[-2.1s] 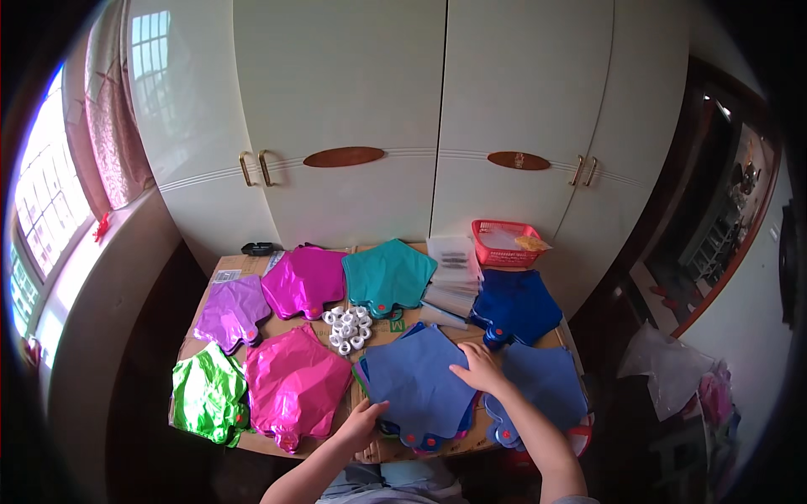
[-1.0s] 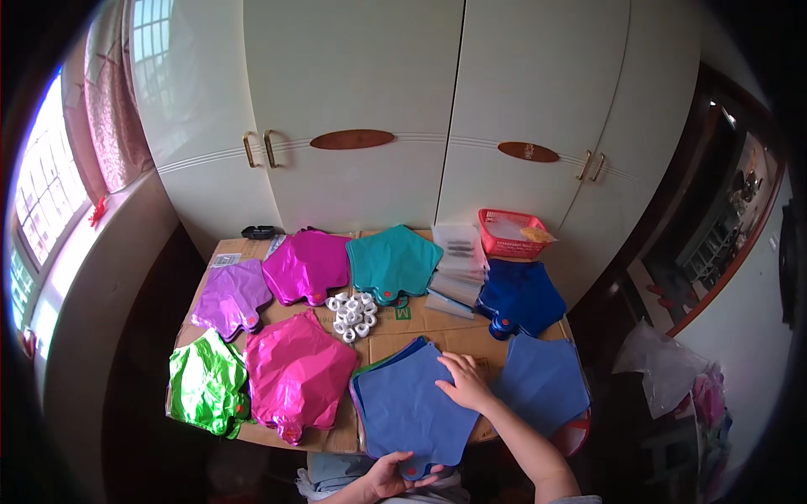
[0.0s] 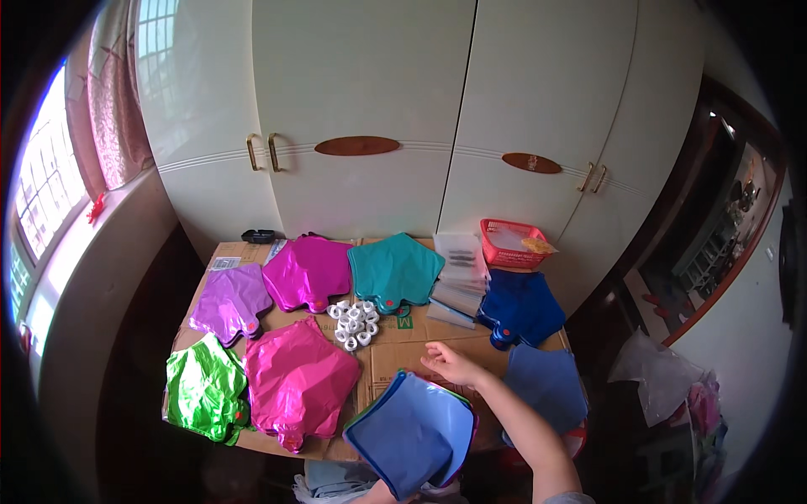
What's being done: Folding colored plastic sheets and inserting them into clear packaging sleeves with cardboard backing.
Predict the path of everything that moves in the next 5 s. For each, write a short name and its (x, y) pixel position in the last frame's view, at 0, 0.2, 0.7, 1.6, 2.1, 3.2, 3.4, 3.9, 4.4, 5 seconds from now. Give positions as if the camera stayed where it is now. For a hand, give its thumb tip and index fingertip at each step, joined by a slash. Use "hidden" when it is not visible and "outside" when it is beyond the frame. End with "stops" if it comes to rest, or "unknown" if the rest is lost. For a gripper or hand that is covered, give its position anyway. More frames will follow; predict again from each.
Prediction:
bundle of star-shaped foil balloons, blue on top and pink underneath: (411, 431) (409, 433) (420, 420) (422, 416) (421, 416) (420, 422) (418, 420) (418, 420) (420, 418) (417, 382)
left hand: (417, 476)/(416, 479) (414, 477)/(416, 480) (413, 470)/(429, 477) (409, 454)/(422, 463) (411, 447)/(425, 457) (416, 465)/(427, 472) (415, 465)/(420, 471) (416, 471)/(420, 475) (417, 469)/(419, 475) (426, 427)/(427, 432)
right hand: (421, 358)/(426, 345) (418, 379)/(417, 360) (432, 371)/(422, 358) (425, 354)/(436, 356) (422, 354)/(428, 354) (420, 364)/(423, 363) (419, 358)/(423, 354) (423, 361)/(428, 360) (421, 356)/(427, 356) (412, 346)/(416, 333)

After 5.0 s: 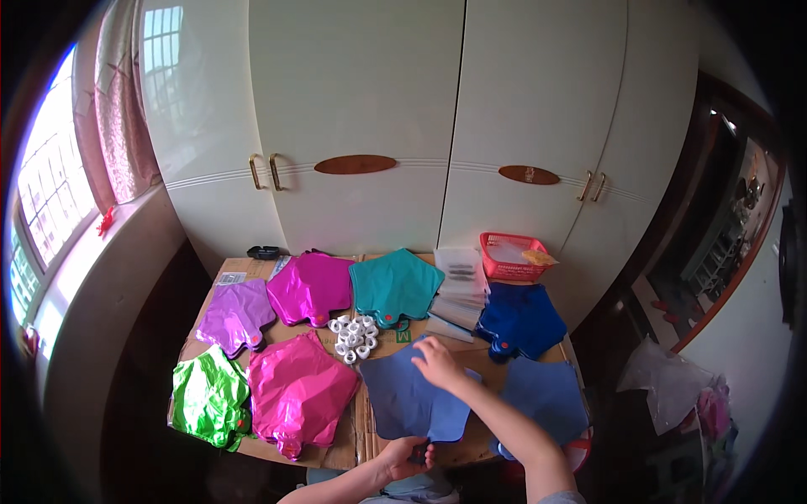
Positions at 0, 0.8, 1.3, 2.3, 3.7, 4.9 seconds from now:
left hand: (424, 439)/(426, 444) (395, 421)/(397, 419) (387, 388)/(375, 380) (386, 414)/(378, 400) (398, 396)/(401, 370) (400, 402)/(405, 371)
right hand: (411, 360)/(415, 347) (406, 384)/(411, 369) (403, 388)/(399, 365) (396, 407)/(398, 363) (417, 373)/(421, 371) (399, 428)/(404, 412)

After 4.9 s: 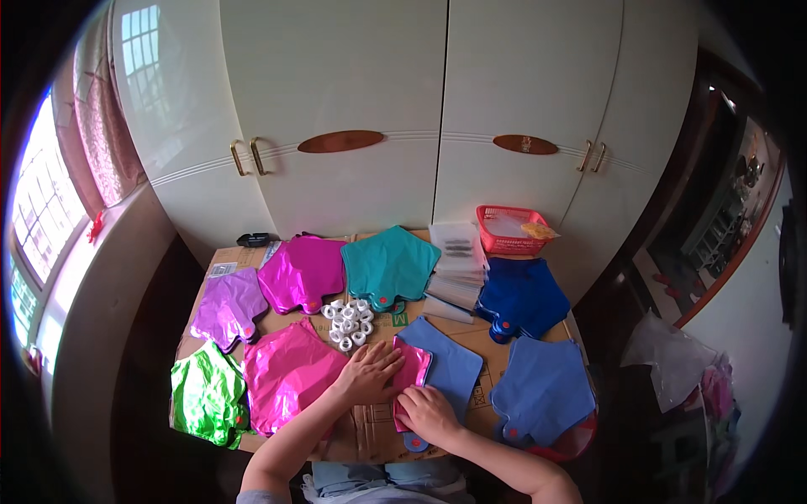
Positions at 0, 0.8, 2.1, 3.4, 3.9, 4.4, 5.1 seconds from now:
left hand: (399, 388)/(402, 356) (398, 380)/(399, 340) (394, 430)/(402, 370) (410, 432)/(423, 373) (412, 436)/(419, 374) (419, 436)/(421, 375) (407, 369)/(399, 367)
right hand: (399, 416)/(403, 399) (399, 430)/(395, 409) (402, 430)/(404, 406) (449, 360)/(459, 339) (453, 362)/(461, 350) (443, 400)/(453, 374) (425, 415)/(425, 392)

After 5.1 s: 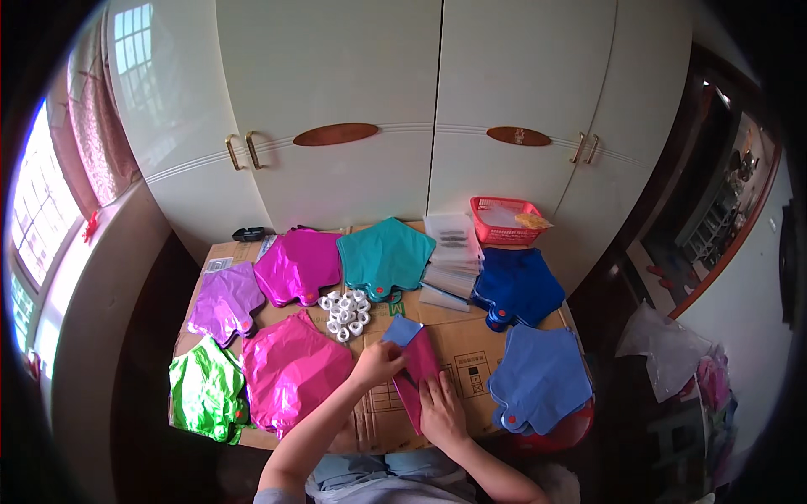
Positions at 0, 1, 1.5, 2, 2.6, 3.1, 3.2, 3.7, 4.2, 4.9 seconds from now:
left hand: (406, 359)/(398, 357) (394, 362)/(390, 356) (394, 362)/(390, 356) (395, 360)/(390, 354) (394, 359)/(390, 354) (394, 359)/(389, 353) (394, 360)/(389, 353) (393, 362)/(388, 355) (431, 391)/(439, 368) (399, 358)/(392, 335)

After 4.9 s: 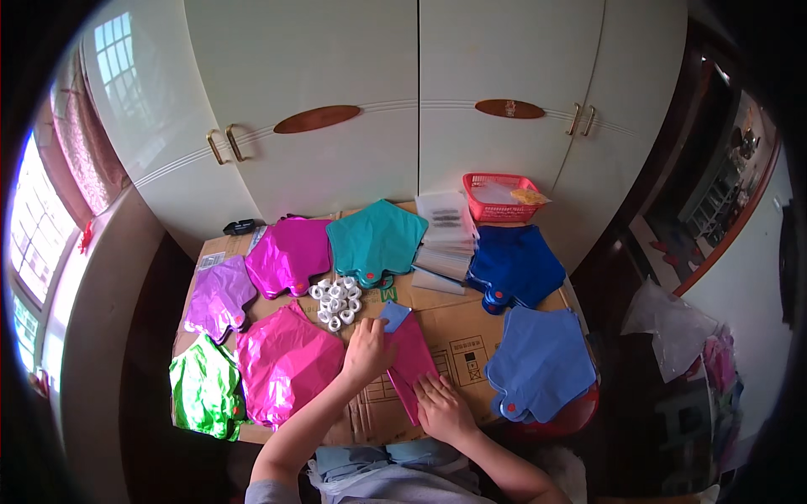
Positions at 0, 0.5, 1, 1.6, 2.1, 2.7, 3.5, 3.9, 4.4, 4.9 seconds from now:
left hand: (394, 344)/(386, 322) (395, 342)/(388, 338) (396, 341)/(392, 343) (398, 347)/(391, 348) (399, 350)/(390, 349) (396, 349)/(391, 343) (392, 349)/(386, 337) (420, 358)/(424, 335) unknown
right hand: (420, 404)/(418, 382) (420, 403)/(418, 382) (404, 378)/(415, 344) (425, 380)/(428, 358) (430, 393)/(436, 366) (410, 391)/(413, 366) (413, 390)/(413, 366) (413, 389)/(415, 371) (419, 399)/(418, 376) (430, 352)/(425, 342)

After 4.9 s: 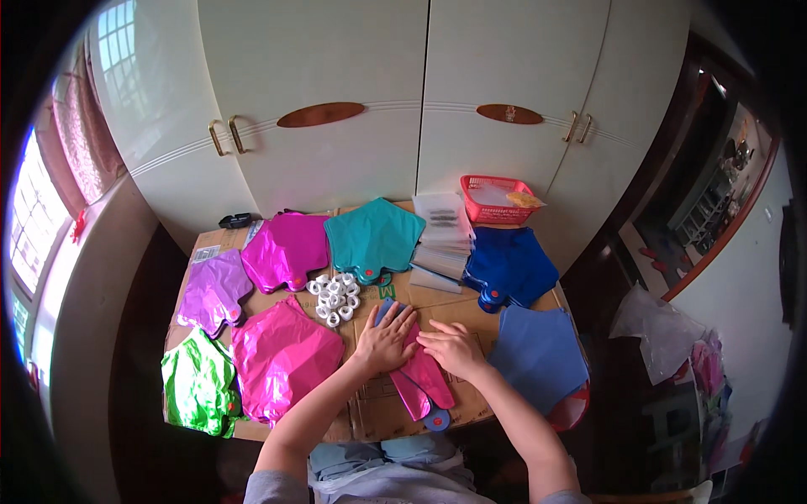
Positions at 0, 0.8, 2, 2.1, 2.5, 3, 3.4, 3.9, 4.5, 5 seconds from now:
right hand: (427, 350)/(422, 340) (415, 389)/(420, 374) (417, 394)/(411, 376) stops

